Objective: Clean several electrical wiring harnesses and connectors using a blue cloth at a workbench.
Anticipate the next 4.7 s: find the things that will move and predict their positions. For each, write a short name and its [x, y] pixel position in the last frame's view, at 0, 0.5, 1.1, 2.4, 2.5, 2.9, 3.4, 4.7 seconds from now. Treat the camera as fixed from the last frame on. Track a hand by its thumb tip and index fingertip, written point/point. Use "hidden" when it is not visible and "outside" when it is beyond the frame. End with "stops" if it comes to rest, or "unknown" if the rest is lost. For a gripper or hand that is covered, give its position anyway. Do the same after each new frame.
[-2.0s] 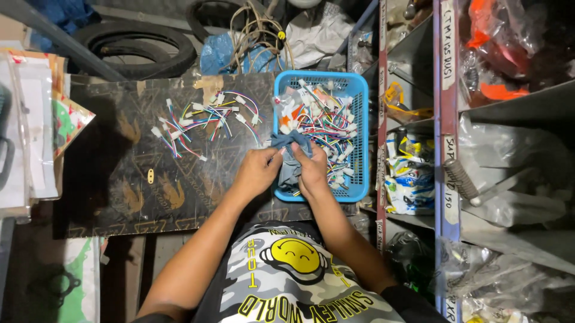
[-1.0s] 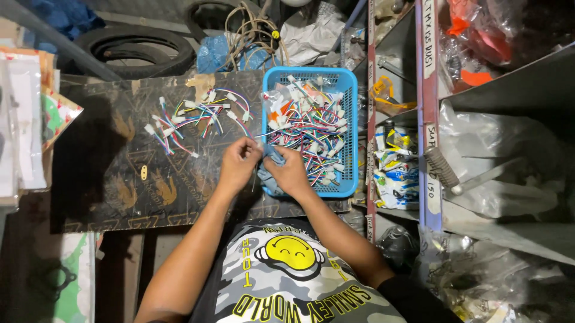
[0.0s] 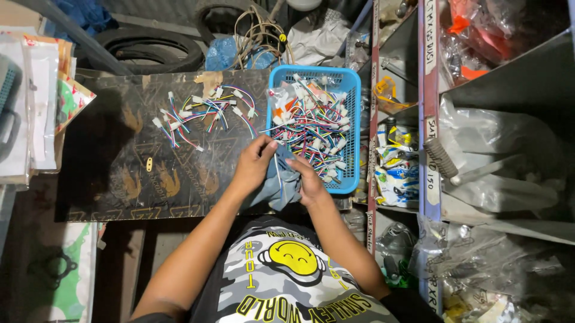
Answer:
blue cloth: [277, 182] [270, 194] [276, 191] [275, 191] [279, 191] [281, 194] [267, 199] [240, 183]
multicolored wire harness with white connector: [276, 161] [273, 173] [280, 170] [273, 176] [277, 177] [272, 169] [246, 156] [231, 159]
left hand: [274, 146]/[275, 150] [272, 153]/[266, 152] [265, 145]/[266, 150] [273, 152]/[271, 153] [274, 154]/[272, 155] [259, 147]/[261, 151] [235, 143]/[241, 145] [232, 157]/[235, 156]
right hand: [284, 160]/[281, 155] [287, 158]/[272, 160] [280, 162]/[275, 162] [275, 166]/[274, 165] [270, 166]/[273, 161] [279, 172]/[277, 169] [263, 179]/[264, 178] [246, 156]/[239, 162]

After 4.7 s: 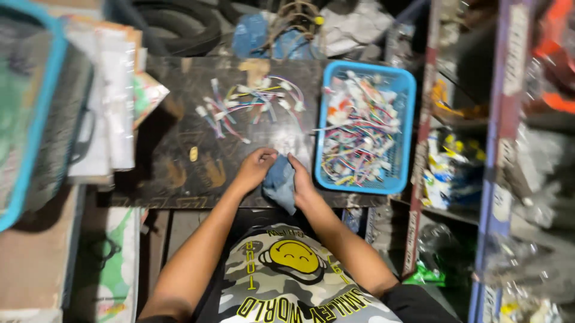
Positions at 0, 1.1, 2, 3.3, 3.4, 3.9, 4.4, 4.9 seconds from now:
blue cloth: [280, 182] [262, 164] [279, 145] [284, 147] [294, 149] [261, 155] [244, 172] [253, 167]
multicolored wire harness with white connector: [272, 157] [246, 138] hidden [302, 157] [282, 145] [246, 143] [244, 144] [254, 140]
left hand: [274, 156]/[275, 153] [251, 133]/[253, 134] [272, 157]/[271, 165] [295, 167]/[292, 180] [280, 152]/[282, 161] [242, 146]/[243, 151] [237, 133]/[240, 130] [252, 133]/[255, 133]
right hand: [289, 155]/[279, 160] [285, 138]/[280, 139] [278, 145]/[287, 135] [320, 137]/[308, 143] [320, 135]/[306, 132] [272, 138]/[269, 146] [246, 152]/[254, 167] [256, 149]/[259, 159]

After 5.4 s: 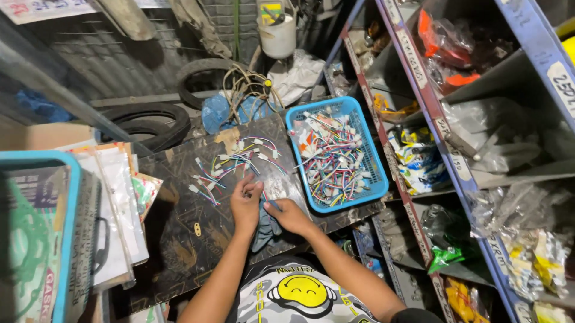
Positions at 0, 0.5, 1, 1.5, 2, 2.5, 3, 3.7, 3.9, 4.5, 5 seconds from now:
blue cloth: [266, 226] [264, 213] [264, 213] [241, 237] [228, 233] [214, 228] [232, 243] [252, 201] [270, 201] [284, 215] [263, 221]
multicolored wire harness with white connector: [261, 193] [297, 186] [294, 199] [240, 237] [231, 212] [207, 209] [229, 221] [243, 209] [248, 205] [266, 192] [254, 194]
pink and blue wire harness with white connector: [203, 194] [203, 194] [203, 194] [203, 194] [203, 194] [194, 199] [224, 212] [220, 217] stops
left hand: [262, 185]/[255, 176] [293, 188]/[296, 192] [290, 202]/[292, 202] [242, 235]/[242, 236] [217, 220]/[210, 217] [198, 211]/[199, 205] [224, 215]/[222, 218] [244, 208]/[244, 206] [264, 207]/[263, 206] [263, 189]/[266, 189] [248, 189]/[247, 186]
right hand: [267, 207]/[272, 220] [306, 189]/[295, 196] [301, 193]/[294, 193] [240, 251]/[236, 217] [231, 221]/[222, 206] [208, 222]/[199, 205] [226, 232]/[222, 228] [255, 197]/[250, 186] [270, 186]/[267, 189] [271, 204]/[272, 208] [254, 208]/[261, 212]

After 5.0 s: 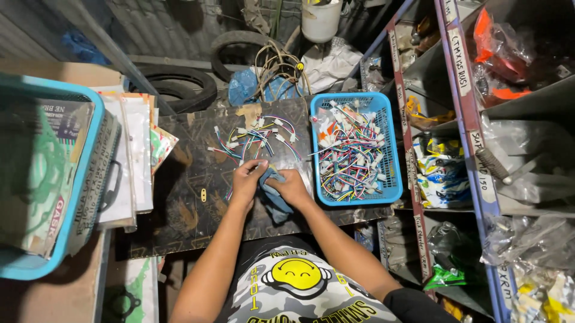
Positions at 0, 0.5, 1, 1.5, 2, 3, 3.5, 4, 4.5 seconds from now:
blue cloth: [274, 195] [276, 185] [278, 184] [295, 192] [318, 186] [312, 201] [289, 190] [238, 208] [232, 211]
multicolored wire harness with white connector: [270, 168] [264, 182] [262, 172] [285, 177] [305, 176] [307, 179] [258, 166] [232, 176] [228, 181]
left hand: [265, 162]/[264, 159] [271, 184]/[267, 170] [264, 177]/[262, 168] [289, 180]/[287, 172] [297, 178]/[302, 175] [299, 188]/[299, 189] [253, 166]/[263, 157] [222, 172]/[236, 170] [221, 178]/[228, 178]
right hand: [267, 182]/[273, 187] [278, 172]/[277, 169] [287, 172]/[286, 162] [300, 175]/[298, 169] [323, 173]/[322, 162] [303, 184]/[307, 181] [292, 174]/[289, 162] [267, 192]/[262, 190] [252, 193]/[240, 191]

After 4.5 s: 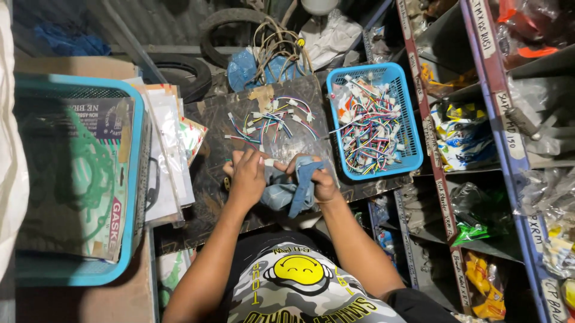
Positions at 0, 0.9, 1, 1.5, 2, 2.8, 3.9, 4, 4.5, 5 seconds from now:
blue cloth: [292, 188] [318, 174] [316, 173] [325, 160] [364, 165] [347, 168] [344, 224] [349, 228] [361, 222] [367, 226]
multicolored wire harness with white connector: [270, 163] [282, 154] [282, 149] [321, 143] [354, 140] [326, 151] [343, 212] [347, 212] [359, 207] [362, 208]
left hand: [262, 161]/[269, 160] [279, 149]/[281, 158] [274, 142]/[280, 152] [320, 151]/[326, 136] [352, 144]/[345, 140] [329, 151]/[326, 149] [336, 214]/[333, 209] [339, 213]/[335, 208] [353, 212]/[348, 207] [357, 208]/[351, 205]
right hand: [307, 169]/[289, 170] [342, 145]/[324, 147] [331, 151]/[328, 141] [325, 154]/[319, 153] [352, 146]/[363, 157] [358, 162]/[353, 157] [349, 227]/[348, 225] [351, 226]/[351, 225] [365, 224]/[364, 217] [367, 225]/[366, 220]

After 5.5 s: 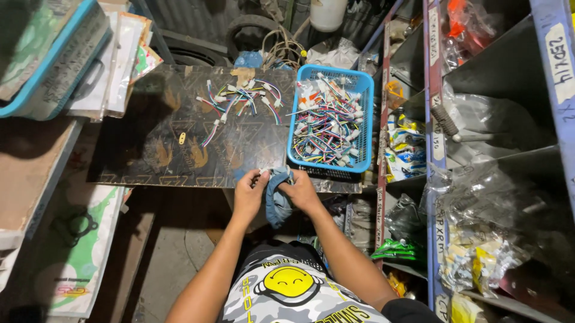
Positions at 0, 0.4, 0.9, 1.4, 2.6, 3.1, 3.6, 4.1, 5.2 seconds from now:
blue cloth: [277, 196] [276, 192] [269, 197] [258, 191] [238, 147] [262, 155] [242, 149] [246, 122] [266, 125]
multicolored wire harness with white connector: [274, 173] [269, 174] [268, 178] [241, 176] [237, 117] [223, 120] [227, 124] [238, 122] [264, 115]
left hand: [268, 173]/[268, 174] [263, 173]/[264, 172] [263, 178]/[262, 175] [235, 172]/[236, 171] [232, 107]/[229, 113] [221, 132]/[210, 117] [219, 135]/[219, 135] [244, 132]/[247, 128] [263, 113]/[263, 115]
right hand: [275, 186]/[275, 184] [273, 192]/[272, 185] [267, 193]/[266, 188] [260, 191]/[260, 188] [239, 134]/[253, 120] [285, 140]/[290, 139] [258, 138]/[258, 140] [251, 111]/[252, 117] [265, 123]/[272, 132]

